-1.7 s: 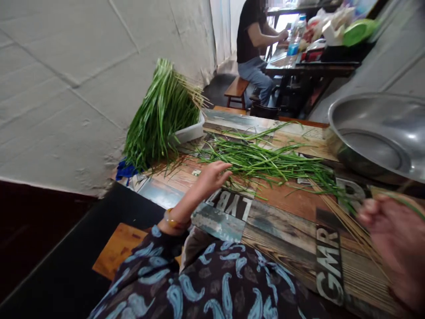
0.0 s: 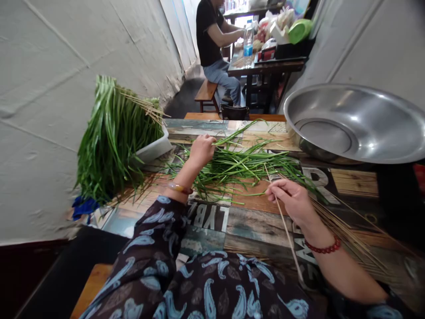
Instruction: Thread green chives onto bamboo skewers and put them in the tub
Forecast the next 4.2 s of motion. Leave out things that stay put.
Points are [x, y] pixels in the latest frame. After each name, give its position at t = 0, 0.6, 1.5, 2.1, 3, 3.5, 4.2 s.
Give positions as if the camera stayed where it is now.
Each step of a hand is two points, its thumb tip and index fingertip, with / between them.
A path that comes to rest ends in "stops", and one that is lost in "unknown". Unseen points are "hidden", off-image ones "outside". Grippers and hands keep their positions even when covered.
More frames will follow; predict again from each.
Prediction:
bamboo skewer: [282, 217] [277, 205] [279, 204] [294, 194] [299, 193] [297, 197] [296, 199]
small bunch of green chives: hidden hidden hidden [253, 162] [267, 154] [232, 108] [232, 181]
left hand: [214, 147]/[216, 146] [178, 129]/[179, 129] [237, 144]/[236, 146] [258, 163]/[258, 161] [273, 154]/[270, 153] [245, 99]/[244, 105] [240, 185]/[241, 183]
right hand: [271, 188]/[270, 189] [272, 185]/[270, 172] [270, 185]/[267, 175] [290, 177]/[288, 169] [294, 174]/[293, 168] [294, 175]/[289, 168] [291, 175]/[286, 171]

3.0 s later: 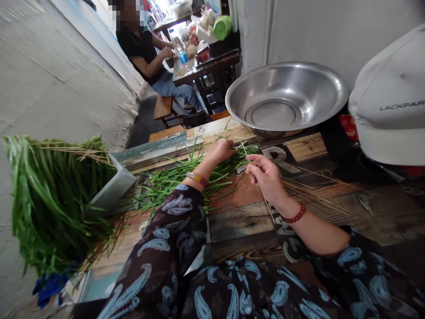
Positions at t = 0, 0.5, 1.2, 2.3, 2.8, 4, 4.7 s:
small bunch of green chives: [229, 152] [159, 129] [203, 193] [201, 201] stops
small bunch of green chives: hidden hidden hidden [195, 167] [200, 168] [213, 169] [172, 157]
left hand: [234, 150]/[232, 150] [165, 117]/[172, 121] [212, 193]/[213, 191] [194, 168]/[197, 169] [200, 165]/[204, 164] [213, 171]/[217, 172] [176, 151]/[179, 151]

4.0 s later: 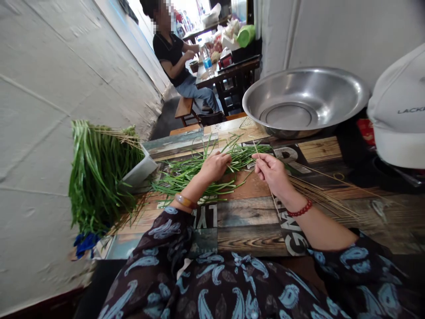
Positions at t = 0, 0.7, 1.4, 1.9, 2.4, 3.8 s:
small bunch of green chives: [224, 161] [191, 145] [221, 158] [226, 151] [223, 155] [213, 172]
left hand: [225, 163]/[228, 165] [195, 140]/[197, 141] [226, 159]/[226, 159] [235, 152]/[232, 153] [228, 158]/[226, 158] [209, 164]/[212, 164]

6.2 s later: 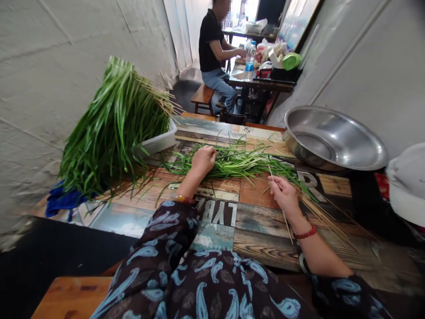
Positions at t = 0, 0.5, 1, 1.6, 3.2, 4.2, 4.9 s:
bamboo skewer: [280, 202] [297, 162] [284, 188] [295, 187] [292, 198] [282, 198] [276, 201]
green chive stalk: hidden [223, 180] [221, 176] [214, 174] hidden [224, 183] [226, 185]
left hand: [214, 154]/[216, 156] [243, 180]/[245, 183] [245, 178]/[245, 182] [239, 166]/[237, 170] unknown
right hand: [271, 181]/[268, 178] [285, 167]/[283, 168] [271, 175]/[264, 174] [279, 175]/[278, 177] [277, 178]/[270, 173] [269, 184]/[260, 175] [262, 188]/[257, 186]

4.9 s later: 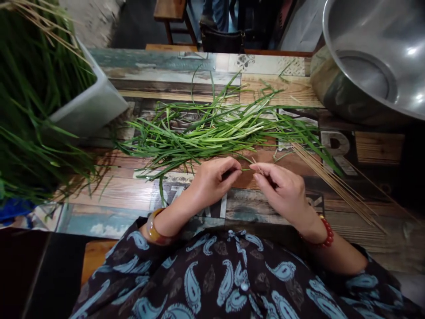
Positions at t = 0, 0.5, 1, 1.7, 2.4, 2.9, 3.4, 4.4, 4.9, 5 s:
bamboo skewer: [278, 195] [269, 201] [284, 195] [306, 187] [293, 184] [275, 207] [271, 207] [274, 210] stops
green chive stalk: [203, 175] [210, 183] [207, 186] [169, 157] [195, 171] [201, 174] [201, 176] [205, 175] stops
left hand: [238, 171]/[238, 175] [246, 184]/[242, 187] [240, 184]/[250, 186] [202, 148]/[206, 148] [236, 175]/[238, 178] [240, 172]/[244, 170] [240, 175]/[245, 175] [235, 174]/[243, 171] stops
right hand: [256, 174]/[249, 170] [251, 184]/[247, 184] unknown

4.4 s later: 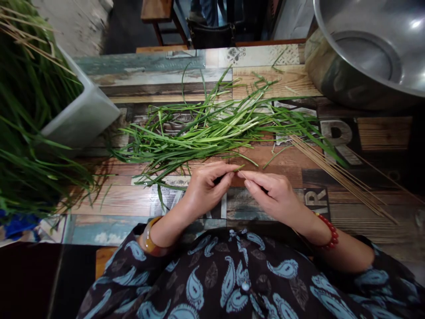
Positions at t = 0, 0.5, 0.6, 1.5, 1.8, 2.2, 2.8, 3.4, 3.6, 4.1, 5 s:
bamboo skewer: [276, 209] [275, 209] [275, 209] [277, 212] [278, 211] [277, 208] [299, 195] [304, 198] [308, 208] [292, 210] [282, 210]
green chive stalk: [203, 177] [204, 178] [204, 177] [206, 177] [212, 182] [212, 179] [232, 163] [227, 183] [233, 188] [224, 192] [229, 190]
green chive stalk with pale end: hidden hidden hidden hidden hidden hidden [210, 152] [214, 147] [195, 148] [206, 176] [208, 180]
left hand: [233, 174]/[242, 170] [234, 173]/[241, 171] [234, 174]/[240, 170] [233, 175]/[239, 169] [237, 181]/[244, 175] [234, 177]/[242, 169] [229, 156]/[234, 151] [243, 157]/[241, 159] [240, 144]/[234, 146] [256, 166]/[250, 167] [253, 170]/[248, 171]
right hand: [247, 184]/[234, 178] [246, 184]/[231, 177] [246, 184]/[232, 178] [248, 179]/[241, 185] [247, 180]/[246, 190] [250, 179]/[241, 166] [274, 150]/[271, 147] [271, 165]/[266, 155] [275, 170]/[268, 159] [259, 176]/[253, 169] [257, 178]/[244, 170]

